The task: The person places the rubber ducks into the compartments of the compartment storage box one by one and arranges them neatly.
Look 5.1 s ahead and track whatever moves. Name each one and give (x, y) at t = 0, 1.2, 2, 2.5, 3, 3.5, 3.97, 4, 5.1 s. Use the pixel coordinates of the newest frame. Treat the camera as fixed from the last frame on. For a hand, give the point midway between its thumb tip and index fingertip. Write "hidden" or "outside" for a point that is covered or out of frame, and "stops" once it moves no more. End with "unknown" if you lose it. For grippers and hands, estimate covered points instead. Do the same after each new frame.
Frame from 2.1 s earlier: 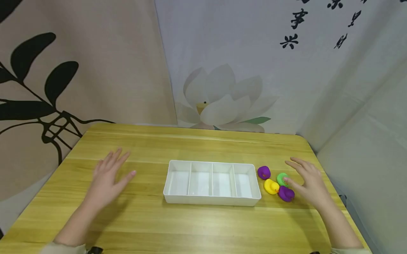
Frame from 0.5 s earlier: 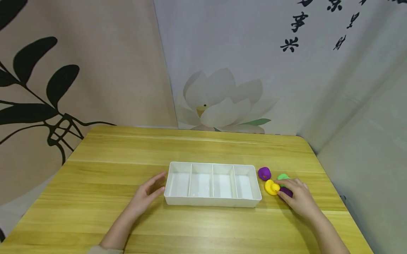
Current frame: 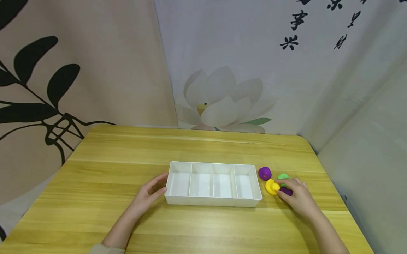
yellow rubber duck: (272, 187) (270, 178) (241, 173) (221, 174) (204, 176) (191, 178) (182, 177) (182, 177) (178, 183)
right hand: (271, 187) (270, 180) (241, 173) (219, 174) (202, 177) (187, 177) (179, 177) (178, 177) (174, 182)

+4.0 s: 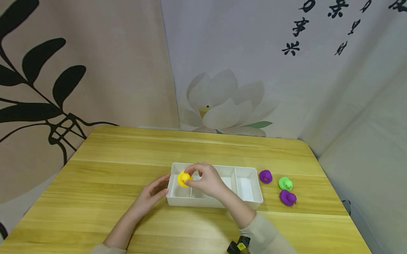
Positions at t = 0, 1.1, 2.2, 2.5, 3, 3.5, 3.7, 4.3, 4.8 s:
right hand: (181, 178) (176, 183) (177, 182) (180, 181) (190, 180) (210, 180) (218, 180) (247, 179) (262, 177)

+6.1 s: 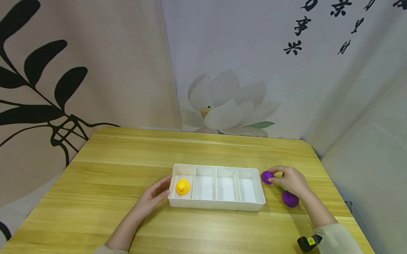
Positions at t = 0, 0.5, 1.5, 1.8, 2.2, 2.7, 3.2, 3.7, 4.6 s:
purple rubber duck: (267, 177) (269, 176) (265, 171) (257, 173) (244, 176) (226, 178) (213, 181) (207, 183) (204, 186)
right hand: (265, 176) (266, 175) (263, 172) (256, 173) (242, 177) (224, 180) (210, 183) (204, 185) (200, 186)

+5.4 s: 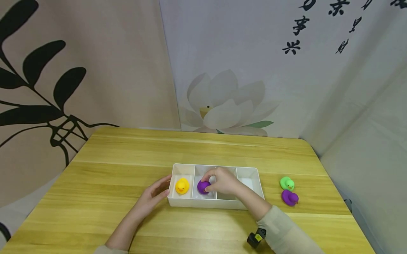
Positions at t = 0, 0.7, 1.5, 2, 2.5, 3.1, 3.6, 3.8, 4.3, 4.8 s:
right hand: (200, 186) (207, 182) (237, 181) (260, 185) (280, 192) (290, 196) stops

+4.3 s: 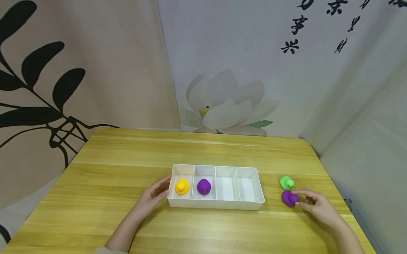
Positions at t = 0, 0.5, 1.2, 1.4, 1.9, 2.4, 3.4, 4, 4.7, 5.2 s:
purple rubber duck: (290, 198) (288, 198) (284, 193) (281, 192) (272, 188) (259, 184) (232, 182) (227, 182) (224, 185) (224, 186)
right hand: (289, 198) (287, 197) (284, 194) (281, 194) (273, 190) (259, 186) (232, 184) (224, 183) (222, 185) (221, 186)

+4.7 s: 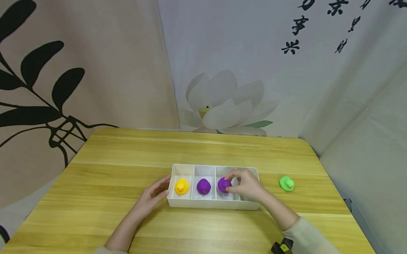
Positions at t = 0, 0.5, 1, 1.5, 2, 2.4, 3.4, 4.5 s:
right hand: (222, 185) (221, 186) (222, 187) (224, 184) (238, 181) (256, 181) (285, 183) (284, 182)

